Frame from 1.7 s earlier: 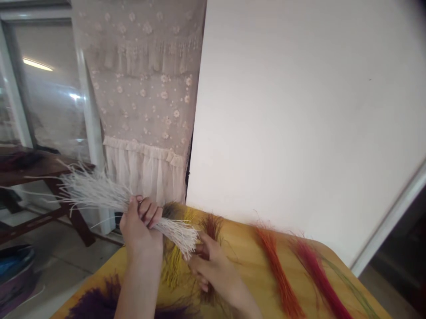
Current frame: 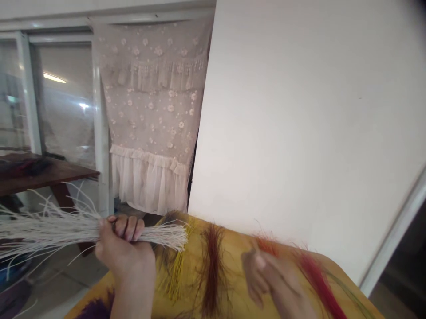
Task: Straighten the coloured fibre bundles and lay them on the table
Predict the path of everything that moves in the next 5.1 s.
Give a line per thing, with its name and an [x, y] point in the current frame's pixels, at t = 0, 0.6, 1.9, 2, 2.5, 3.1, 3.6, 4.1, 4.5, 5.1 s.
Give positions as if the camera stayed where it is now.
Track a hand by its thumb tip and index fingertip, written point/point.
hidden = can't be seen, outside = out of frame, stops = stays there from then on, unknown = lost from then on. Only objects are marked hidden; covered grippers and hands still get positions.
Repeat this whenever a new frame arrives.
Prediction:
white fibre bundle: [100, 230] [217, 230] [185, 215] [185, 215] [178, 210] [193, 214] [144, 219] [144, 221] [145, 225] [147, 224]
left hand: [119, 211]/[117, 222] [225, 209]/[229, 212] [200, 199]/[192, 223] [196, 198]/[189, 223] [199, 199]/[193, 227] [213, 207]/[207, 231] [152, 206]/[151, 232] [152, 206]/[155, 234] [161, 205]/[160, 242] [165, 206]/[165, 245]
right hand: [254, 251]/[261, 288] [232, 243]/[216, 257] [231, 254]/[229, 263] [225, 255]/[222, 241] [202, 265]/[196, 256] [208, 258]/[200, 258] [242, 256]/[234, 255] [235, 274]/[227, 276] [245, 278]/[222, 261] [235, 277]/[212, 271]

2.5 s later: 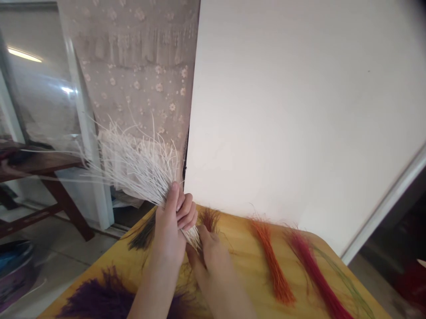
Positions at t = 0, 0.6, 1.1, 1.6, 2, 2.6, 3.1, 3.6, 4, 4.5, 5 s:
white fibre bundle: [163, 193] [180, 197] [120, 201] [118, 203] [118, 208] [118, 206] [148, 204] [147, 205] [91, 226] [114, 214] [122, 214]
left hand: [185, 180]/[178, 210] [201, 188]/[194, 213] [132, 188]/[128, 215] [130, 188]/[131, 217] [139, 187]/[136, 224] [143, 187]/[140, 227] [174, 190]/[167, 223] [170, 192]/[161, 221] [115, 197]/[113, 227] [142, 192]/[132, 221] [153, 193]/[144, 225]
right hand: [191, 246]/[186, 238] [197, 239]/[190, 239] [230, 237]/[222, 236] [221, 254]/[212, 256] [232, 257]/[208, 242] [223, 257]/[199, 252] [211, 252]/[196, 253] [211, 249]/[204, 255] [196, 270]/[192, 267] [215, 253]/[205, 255] [210, 250]/[201, 251]

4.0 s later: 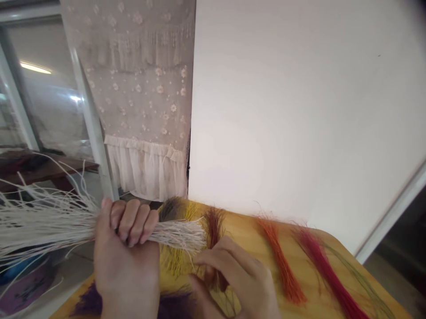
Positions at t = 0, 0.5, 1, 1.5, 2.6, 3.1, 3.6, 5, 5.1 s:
white fibre bundle: [95, 226] [116, 214] [124, 213] [99, 230] hidden hidden hidden [100, 212] [101, 212]
left hand: [118, 198]/[115, 226] [144, 192]/[134, 221] [155, 193]/[145, 224] [128, 198]/[119, 232] unknown
right hand: [199, 269]/[195, 266] [218, 252]/[207, 254] [213, 249]/[204, 250] [212, 255]/[202, 256] [221, 230]/[217, 235] [216, 243]/[218, 248] [216, 239]/[217, 240] [210, 283]/[213, 277] [212, 275]/[214, 276]

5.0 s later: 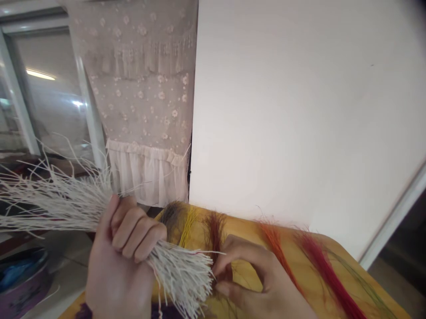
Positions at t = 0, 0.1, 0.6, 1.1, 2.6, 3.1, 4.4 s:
white fibre bundle: [106, 218] [107, 218] [113, 219] [126, 220] [110, 231] [90, 228] [177, 207]
left hand: [119, 202]/[111, 230] [122, 204]/[112, 230] [127, 205]/[116, 233] [143, 202]/[124, 233] [133, 208]/[114, 235] [118, 200]/[116, 229] [199, 191]/[191, 217]
right hand: [214, 290]/[217, 284] [216, 281]/[218, 283] [215, 274]/[220, 283] [215, 307]/[218, 278] [220, 250]/[216, 254] [314, 218]/[315, 216] [239, 228]/[227, 236]

